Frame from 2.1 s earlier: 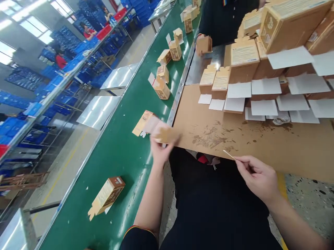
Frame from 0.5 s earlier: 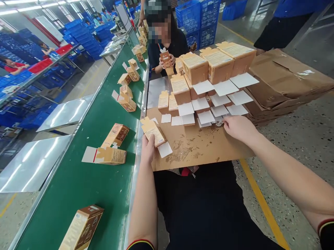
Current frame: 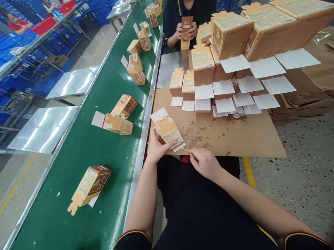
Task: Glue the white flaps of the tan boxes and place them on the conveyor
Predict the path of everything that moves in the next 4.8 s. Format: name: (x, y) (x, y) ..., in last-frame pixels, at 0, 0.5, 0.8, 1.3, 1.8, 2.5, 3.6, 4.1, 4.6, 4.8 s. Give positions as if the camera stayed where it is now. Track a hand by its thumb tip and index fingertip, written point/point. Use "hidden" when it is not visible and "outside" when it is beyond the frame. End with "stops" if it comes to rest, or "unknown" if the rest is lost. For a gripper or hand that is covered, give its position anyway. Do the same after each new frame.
thin glue swab: (186, 151) (190, 154) (195, 163) (203, 149) (221, 137) (245, 116) (181, 146) (192, 157) (199, 150) (217, 146)
tan box with white flaps: (168, 131) (173, 137) (173, 138) (109, 142) (122, 99) stops
tan box with white flaps: (186, 31) (186, 31) (186, 31) (186, 31) (186, 31) hidden (169, 127) (173, 129) (112, 138) (126, 102)
left hand: (176, 142)/(163, 129) (183, 148)/(168, 134) (184, 146)/(170, 135) (131, 139)/(111, 137) (159, 118)/(159, 110) unknown
right hand: (193, 153)/(189, 157) (197, 158)/(191, 162) (203, 166)/(198, 169) (209, 152)/(207, 155) (228, 142)/(225, 144) (250, 119)/(246, 122) (187, 149)/(185, 155) (200, 160)/(195, 164) (206, 153)/(204, 157) (222, 151)/(219, 153)

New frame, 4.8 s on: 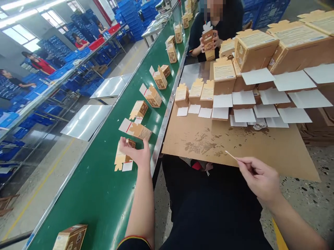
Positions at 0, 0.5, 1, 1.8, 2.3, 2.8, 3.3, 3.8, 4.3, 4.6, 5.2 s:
thin glue swab: (231, 156) (259, 134) (260, 126) (194, 152) (209, 159) (207, 162) (229, 158) (240, 151) (264, 136) (266, 130) (209, 145)
tan box with white flaps: (182, 95) (181, 101) (179, 123) (179, 132) (184, 137) (158, 141) (160, 88) stops
tan box with white flaps: hidden hidden hidden (184, 92) (184, 92) (184, 92) (184, 92) (184, 92) (184, 122) (182, 123) (181, 126)
left hand: (147, 138)/(126, 134) (188, 126)/(189, 123) (171, 120)/(169, 119) (185, 141)/(174, 129) (191, 149)/(179, 135) (172, 145)/(162, 138) (138, 149)/(117, 150) (189, 122)/(187, 119) (179, 123)/(177, 122) (173, 129)/(173, 122) (184, 135)/(178, 127)
right hand: (236, 160)/(233, 163) (262, 138)/(261, 142) (264, 127)/(267, 131) (197, 155)/(195, 162) (216, 165)/(211, 168) (214, 166)/(210, 169) (235, 162)/(231, 164) (247, 157)/(242, 158) (269, 142)/(268, 145) (274, 137)/(275, 139) (218, 148)/(214, 151)

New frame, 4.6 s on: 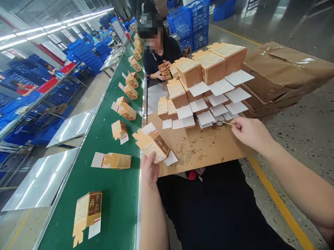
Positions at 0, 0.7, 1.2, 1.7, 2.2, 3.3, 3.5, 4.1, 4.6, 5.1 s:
thin glue swab: (226, 124) (191, 152) (178, 162) (189, 169) (195, 160) (222, 122) (228, 121) (187, 161) (191, 166) (193, 171)
tan box with white flaps: (154, 144) (153, 147) (159, 150) (159, 151) (109, 178) (118, 122) stops
tan box with white flaps: hidden (152, 118) (152, 118) (152, 118) (152, 118) (157, 141) (158, 142) (160, 145) (166, 151) (155, 156)
left hand: (153, 150)/(152, 142) (165, 151)/(158, 145) (171, 155)/(161, 147) (175, 156)/(163, 147) (125, 180)/(102, 186) (151, 144)/(149, 142) unknown
right hand: (235, 128)/(235, 129) (199, 152)/(197, 156) (185, 165)/(184, 171) (197, 170)/(196, 176) (202, 162)/(201, 166) (222, 121)/(227, 124) (231, 124)/(231, 126) (191, 163)/(190, 168) (199, 168)/(197, 174) (200, 172)/(198, 178)

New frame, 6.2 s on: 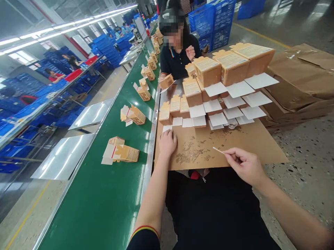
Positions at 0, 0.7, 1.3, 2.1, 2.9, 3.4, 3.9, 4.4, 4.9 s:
thin glue swab: (219, 151) (237, 124) (190, 158) (196, 170) (211, 160) (230, 155) (235, 124) (194, 157) (193, 161)
tan box with white flaps: (165, 113) (166, 136) (167, 141) (174, 147) (123, 150) stops
tan box with white flaps: (175, 106) (175, 106) (175, 106) (175, 106) (175, 106) (166, 127) (168, 132) (170, 140) (177, 142)
left hand: (175, 135)/(175, 131) (166, 136)/(167, 136) (176, 150)/(166, 143) (185, 156)/(173, 146) (154, 142)/(151, 137) (166, 143)/(168, 145) unknown
right hand: (223, 153)/(222, 157) (234, 122)/(242, 128) (195, 160)/(193, 165) (204, 173)/(201, 178) (216, 162)/(216, 167) (235, 158)/(233, 161) (231, 123)/(242, 129) (200, 160)/(197, 163) (200, 163)/(196, 168)

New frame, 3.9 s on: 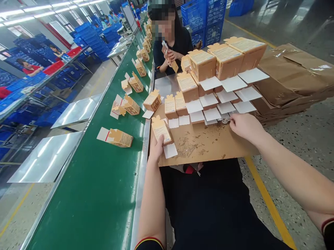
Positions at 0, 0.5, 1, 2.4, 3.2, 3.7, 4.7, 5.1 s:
thin glue swab: (229, 119) (190, 152) (188, 156) (211, 152) (232, 124) (228, 120) (197, 157) (198, 160)
tan box with white flaps: (163, 128) (166, 135) (173, 137) (135, 104) stops
tan box with white flaps: (152, 101) (152, 101) (152, 101) (152, 101) (153, 128) (163, 133) (179, 141) (179, 142)
right hand: (225, 118)/(235, 124) (195, 155)/(193, 158) (195, 158)/(192, 163) (214, 154)/(213, 157) (238, 129)/(236, 131) (233, 122)/(232, 125) (203, 160)/(201, 165) (204, 163)/(203, 168)

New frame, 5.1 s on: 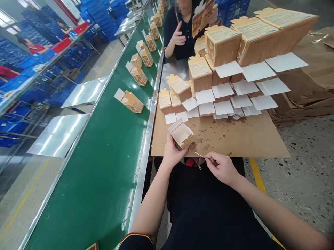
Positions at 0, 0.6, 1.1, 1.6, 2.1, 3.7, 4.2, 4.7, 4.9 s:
thin glue swab: (200, 155) (210, 149) (224, 144) (238, 143) (240, 116) (203, 157) (209, 152) (227, 140) (244, 125)
tan box with white flaps: (182, 135) (159, 114) (137, 93) stops
tan box with white flaps: (179, 87) (179, 87) (179, 88) (182, 129) hidden (153, 136) (126, 132) (137, 118) (137, 118)
tan box with white flaps: (165, 101) (165, 101) (165, 101) (165, 101) (165, 101) (165, 101) (165, 101) (166, 105) (165, 124)
right hand: (206, 158)/(205, 163) (215, 153)/(213, 156) (230, 149)/(227, 151) (245, 147)/(240, 147) (247, 117)/(243, 120) (209, 161)/(207, 164) (215, 156)/(214, 159) (231, 142)/(229, 144) (246, 128)/(247, 133)

